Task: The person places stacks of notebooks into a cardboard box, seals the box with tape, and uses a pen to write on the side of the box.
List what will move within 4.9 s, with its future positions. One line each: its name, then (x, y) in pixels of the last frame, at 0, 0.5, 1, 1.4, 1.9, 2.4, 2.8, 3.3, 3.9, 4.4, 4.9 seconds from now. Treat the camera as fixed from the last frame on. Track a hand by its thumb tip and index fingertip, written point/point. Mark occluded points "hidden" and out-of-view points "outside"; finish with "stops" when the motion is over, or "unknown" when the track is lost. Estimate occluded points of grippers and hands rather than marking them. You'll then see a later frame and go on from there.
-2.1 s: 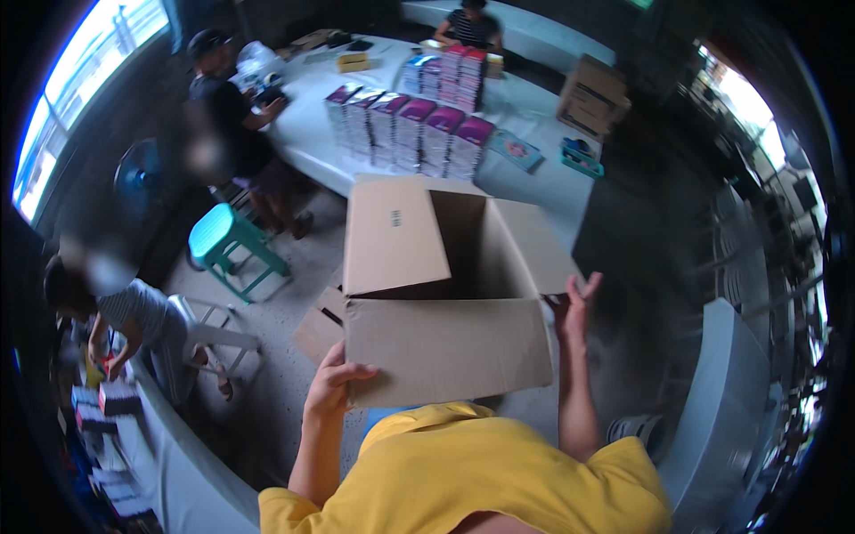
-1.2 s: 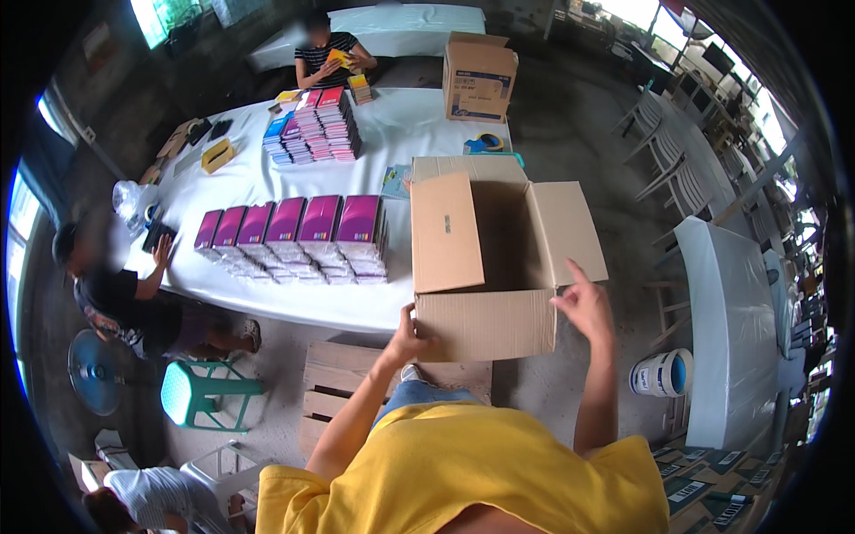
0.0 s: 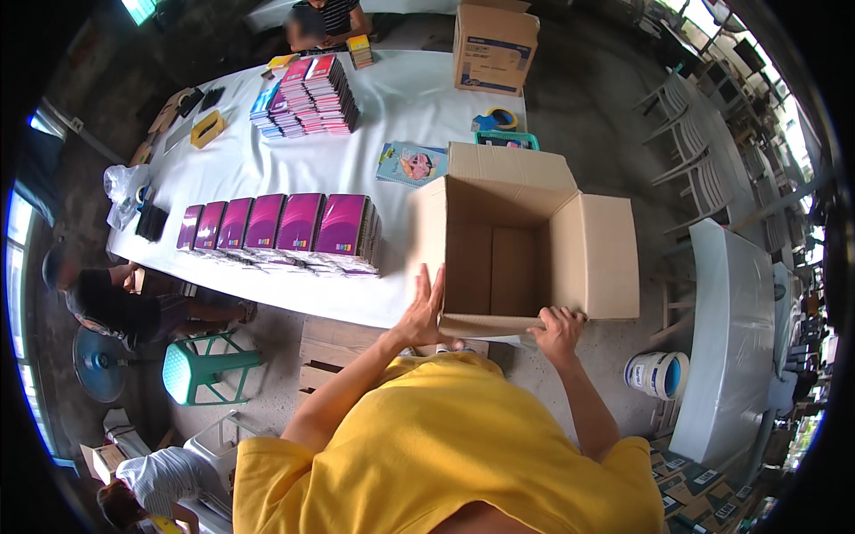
open cardboard box: (505, 251) (476, 247) (464, 246) (465, 236) stops
wrapped pack of spiral notebooks: (343, 226) (343, 226) (343, 226) (350, 226) (397, 221) (436, 249) (426, 250) (442, 244) (412, 223) stops
wrapped pack of spiral notebooks: (301, 223) (301, 223) (301, 223) (301, 223) (301, 221) (299, 253) (328, 240) (343, 232) (466, 227) (459, 239) (454, 236)
left hand: (462, 342)/(445, 268) (415, 312)/(408, 300) (407, 328)/(408, 304) (298, 254)/(302, 267) (302, 237)/(306, 245) (293, 284)/(296, 282) (318, 276)/(323, 270) (321, 265)/(347, 256) (419, 287)/(408, 254) (407, 317)/(407, 299) (404, 319)/(405, 301)
right hand: (532, 329)/(545, 323) (488, 321)/(496, 320) (440, 294)/(441, 269) (355, 218)/(369, 222) (405, 226)/(435, 204) (448, 262)/(473, 246) (433, 262)/(443, 255) (443, 259)/(451, 260) (466, 222)/(476, 217) (457, 260)/(466, 228) (423, 260)/(450, 222)

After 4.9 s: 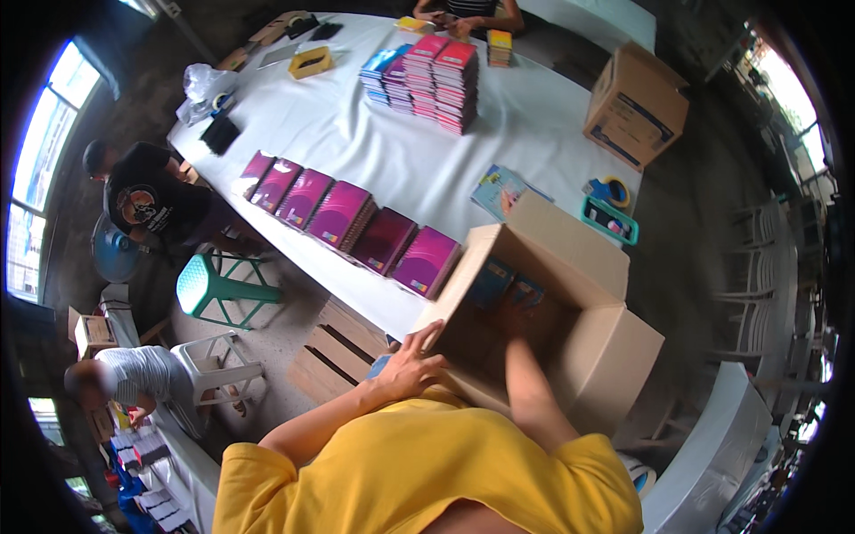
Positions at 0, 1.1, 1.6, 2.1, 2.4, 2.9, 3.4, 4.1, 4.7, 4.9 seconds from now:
wrapped pack of spiral notebooks: (341, 215) (343, 220) (411, 285) (538, 331) (475, 322) (459, 332) stops
wrapped pack of spiral notebooks: (303, 198) (307, 203) (331, 231) (346, 270) (320, 297) (403, 298) (517, 372) (491, 346) stops
left hand: (441, 380)/(450, 365) (308, 209)/(303, 225) (307, 243)/(328, 236) (307, 279)/(323, 269) (286, 312)/(303, 296) (370, 305)/(409, 309) (364, 307)/(388, 297) (328, 306)/(331, 299) (374, 248)/(383, 261) (381, 253)/(389, 270)
right hand: (479, 307)/(521, 281) (344, 225)/(379, 227) (479, 298)/(448, 258) (550, 336)/(534, 327) (465, 329)/(477, 330) (477, 339)/(495, 281) (495, 352)/(516, 354) (512, 294)/(512, 296) (418, 278)/(458, 271) (414, 270)/(463, 254)

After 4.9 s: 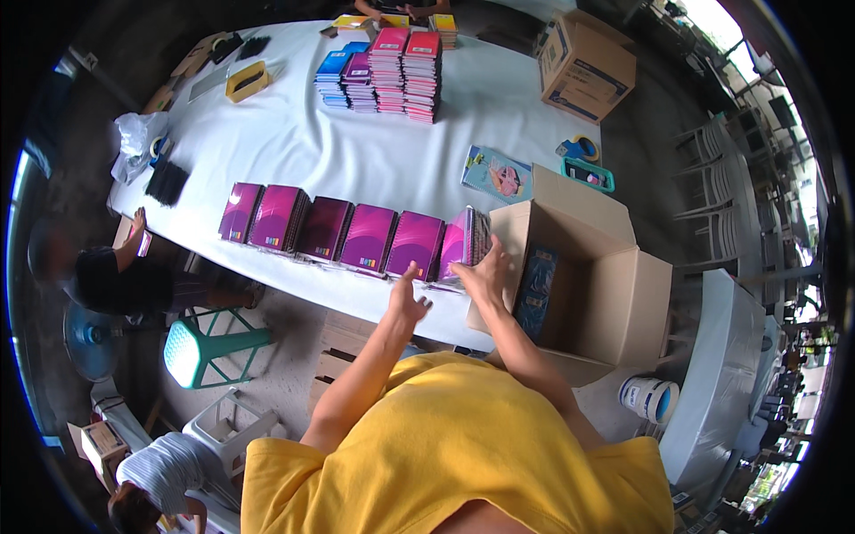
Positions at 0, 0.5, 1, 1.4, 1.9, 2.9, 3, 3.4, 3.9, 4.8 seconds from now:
wrapped pack of spiral notebooks: (464, 246) (537, 286) (574, 272) (564, 275) stops
wrapped pack of spiral notebooks: (415, 246) (415, 246) (415, 246) (410, 247) (469, 270) (554, 323) stops
wrapped pack of spiral notebooks: (369, 238) (369, 238) (369, 238) (369, 238) (369, 238) (369, 238) (369, 238) (369, 238) (371, 238) (576, 319)
wrapped pack of spiral notebooks: (325, 228) (325, 228) (325, 228) (325, 228) (325, 228) (325, 228) (325, 228) (325, 228) (324, 230) (416, 278)
left hand: (411, 258)/(415, 273) (498, 256)/(511, 244) (417, 273)/(396, 282) (407, 255)/(397, 265) (429, 277)/(467, 277) (385, 333)/(392, 320) (383, 335)/(390, 323) (350, 283)/(349, 291) (321, 235)/(322, 255) (377, 293)/(401, 285)
right hand: (456, 265)/(496, 237) (542, 303)/(560, 247) (555, 278)/(583, 254) (543, 301)/(559, 270) (555, 279)/(554, 243) (553, 335)/(555, 301) (549, 337)/(554, 308) (527, 255)/(538, 258) (363, 237)/(400, 227) (611, 338)/(566, 292)

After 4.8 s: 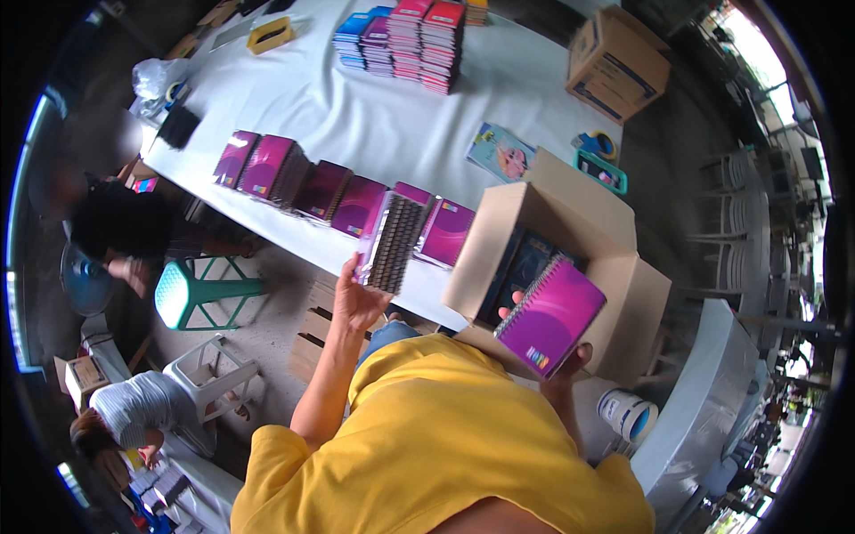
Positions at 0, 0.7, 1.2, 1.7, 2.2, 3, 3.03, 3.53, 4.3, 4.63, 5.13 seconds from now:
wrapped pack of spiral notebooks: (550, 316) (509, 245) (520, 244) stops
wrapped pack of spiral notebooks: (390, 242) (420, 266) (574, 275) (537, 256) hidden hidden hidden (543, 258) stops
wrapped pack of spiral notebooks: (272, 168) (272, 168) (272, 168) (272, 168) (272, 168) (412, 215) (435, 227) (593, 321) (493, 289) (495, 290) (500, 293)
wrapped pack of spiral notebooks: (235, 159) (235, 159) (235, 159) (235, 159) (235, 159) (271, 189) (275, 197) (417, 258) (458, 278) (484, 272) (553, 312)
left hand: (353, 252)/(379, 248) (391, 283)/(387, 265) (477, 287)/(488, 282) (351, 288)/(352, 274) (232, 180)/(223, 199) (238, 198)/(274, 176) (248, 201)/(286, 179) (361, 250)/(424, 235) (426, 267)/(447, 263) (500, 284)/(455, 224) (499, 284)/(487, 242)
right hand: (586, 346)/(547, 286) (513, 245)/(532, 232) (575, 277)/(598, 256) (536, 261)/(550, 247) (305, 181)/(318, 178) (465, 229)/(435, 200) (481, 238)/(452, 210) (615, 326)/(593, 305) (485, 296)/(508, 267) (501, 275)/(495, 260) (553, 310)/(551, 302)

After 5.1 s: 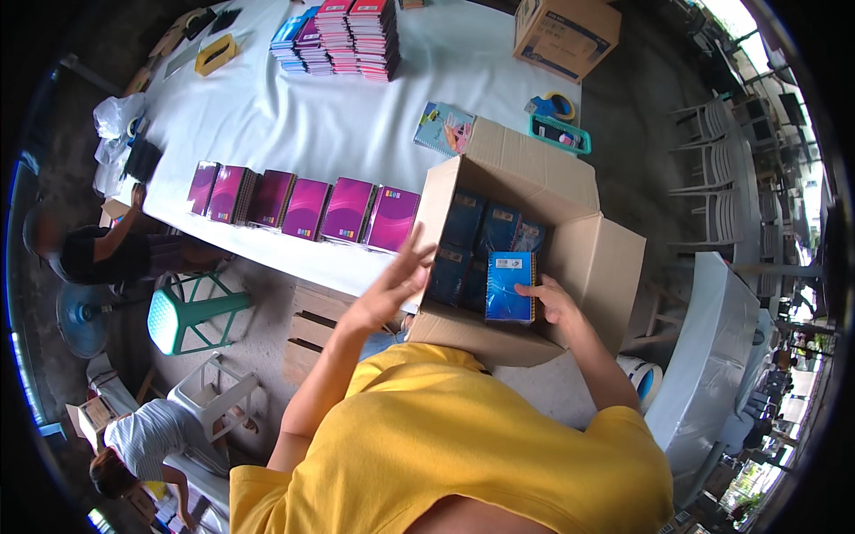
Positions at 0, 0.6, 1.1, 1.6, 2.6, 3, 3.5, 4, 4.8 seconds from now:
wrapped pack of spiral notebooks: (510, 287) (492, 284) hidden hidden (480, 285) stops
wrapped pack of spiral notebooks: (231, 195) (231, 195) (231, 195) (235, 192) (551, 266) (536, 248) stops
wrapped pack of spiral notebooks: (203, 188) (203, 188) (203, 188) (201, 193) (329, 236) (294, 267) (454, 254) (535, 294) (510, 297)
left hand: (421, 268)/(418, 225) (280, 264)/(275, 250) (204, 184)/(189, 192) (211, 210)/(189, 198) (308, 248)/(321, 236) (283, 282)/(293, 262) (416, 253)/(432, 256) (375, 241)/(367, 207) (280, 233)/(254, 226)
right hand: (515, 284)/(515, 276) (491, 289)/(515, 271) (240, 193)/(260, 201) (243, 198)/(250, 188) (538, 273)/(584, 243) (508, 235)/(542, 224) (496, 274)/(464, 233) (522, 293)/(547, 259) (351, 237)/(350, 222)

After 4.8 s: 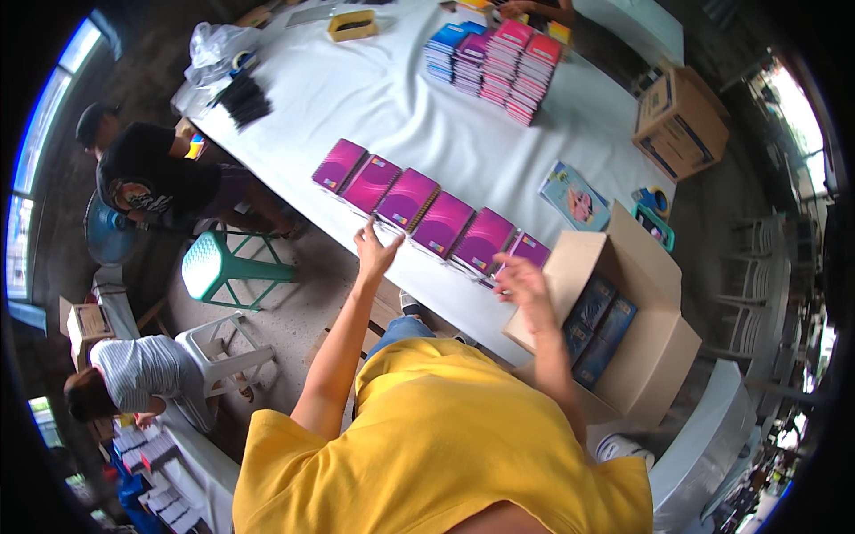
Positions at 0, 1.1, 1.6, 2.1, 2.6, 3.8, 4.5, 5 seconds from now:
wrapped pack of spiral notebooks: (338, 166) (337, 168) (345, 102) (562, 270) (588, 366) (607, 338) (593, 298) hidden
left hand: (403, 237)/(371, 219) (322, 170)/(320, 181) (365, 151)/(294, 116) (494, 243)/(500, 182) (575, 352)/(568, 314) (561, 380)/(577, 305) (528, 347)/(541, 345) (493, 347)/(509, 303)
right hand: (509, 275)/(504, 259) (332, 156)/(344, 154) (421, 109)/(379, 113) (585, 253)/(561, 224) (614, 389)/(605, 362) (617, 335)/(628, 321) (571, 312)/(612, 285) (602, 237)/(612, 223)

